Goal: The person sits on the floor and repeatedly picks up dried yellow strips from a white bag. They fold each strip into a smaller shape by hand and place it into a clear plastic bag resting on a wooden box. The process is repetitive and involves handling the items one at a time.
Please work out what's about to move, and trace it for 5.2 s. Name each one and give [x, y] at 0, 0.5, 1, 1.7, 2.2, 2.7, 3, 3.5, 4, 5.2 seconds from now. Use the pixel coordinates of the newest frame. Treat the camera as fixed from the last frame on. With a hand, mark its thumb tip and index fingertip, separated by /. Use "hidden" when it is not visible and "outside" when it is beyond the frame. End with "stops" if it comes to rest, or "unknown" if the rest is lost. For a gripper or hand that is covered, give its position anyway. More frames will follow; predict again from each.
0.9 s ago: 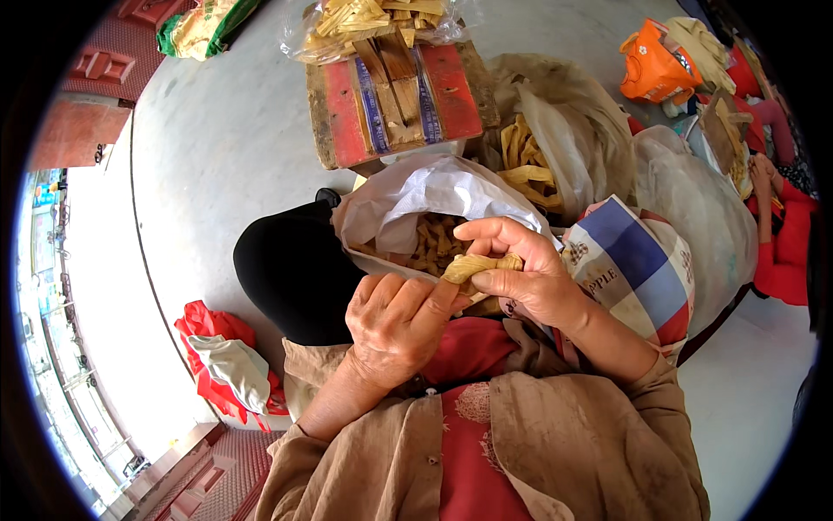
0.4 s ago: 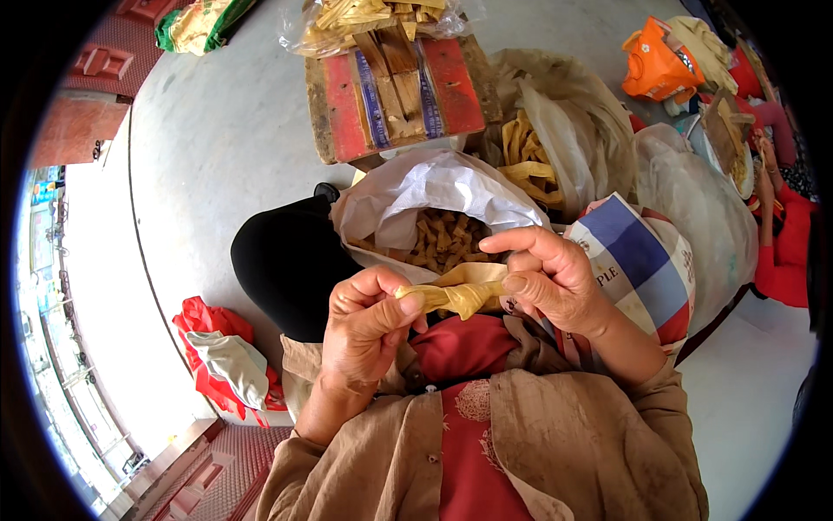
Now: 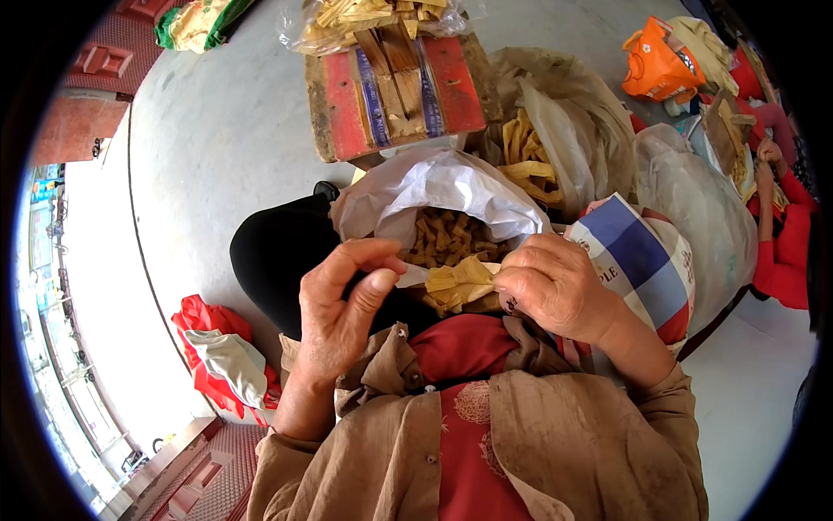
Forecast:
dried yellow strip: [459, 281] [474, 367] [414, 87] [500, 204] [491, 244] [483, 248] [462, 249] [483, 249] [483, 250] [431, 233]
left hand: [411, 284]/[404, 250] [431, 367]/[435, 356] [367, 112]/[366, 106] [397, 257]/[394, 230] [444, 305]/[452, 294] [425, 255]/[423, 226] [438, 257]/[436, 231] [461, 256]/[449, 257] [469, 261]/[460, 249] [422, 228]/[430, 221]
right hand: [502, 289]/[507, 283] [507, 361]/[517, 355] [444, 96]/[447, 75] [508, 183]/[489, 201] [495, 227]/[479, 243] [492, 238]/[477, 243] [484, 265]/[479, 250] [492, 258]/[487, 245] [493, 251]/[491, 247] [532, 200]/[525, 218]

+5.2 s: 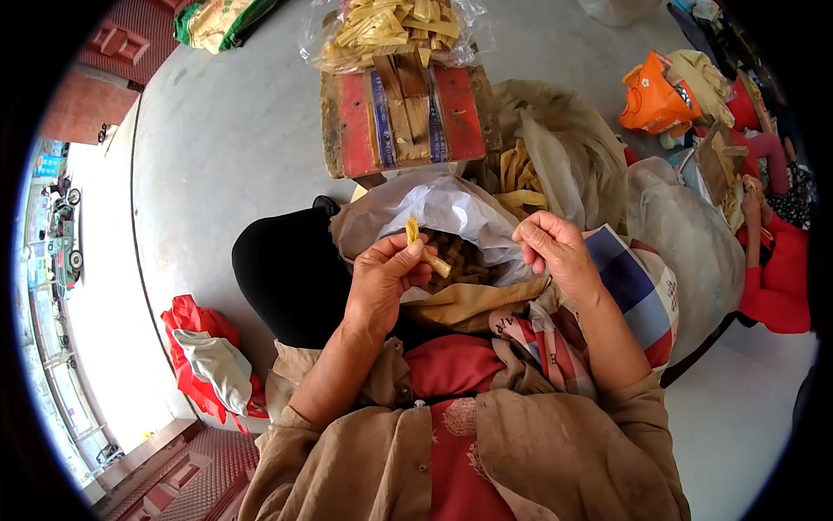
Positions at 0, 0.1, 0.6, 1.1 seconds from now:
left hand: [416, 245]/[424, 240] [410, 238]/[420, 231] [410, 256]/[407, 245] [354, 235]/[358, 218]
right hand: [521, 224]/[514, 241] [535, 214]/[528, 229] [540, 211]/[539, 206] [531, 225]/[526, 211]

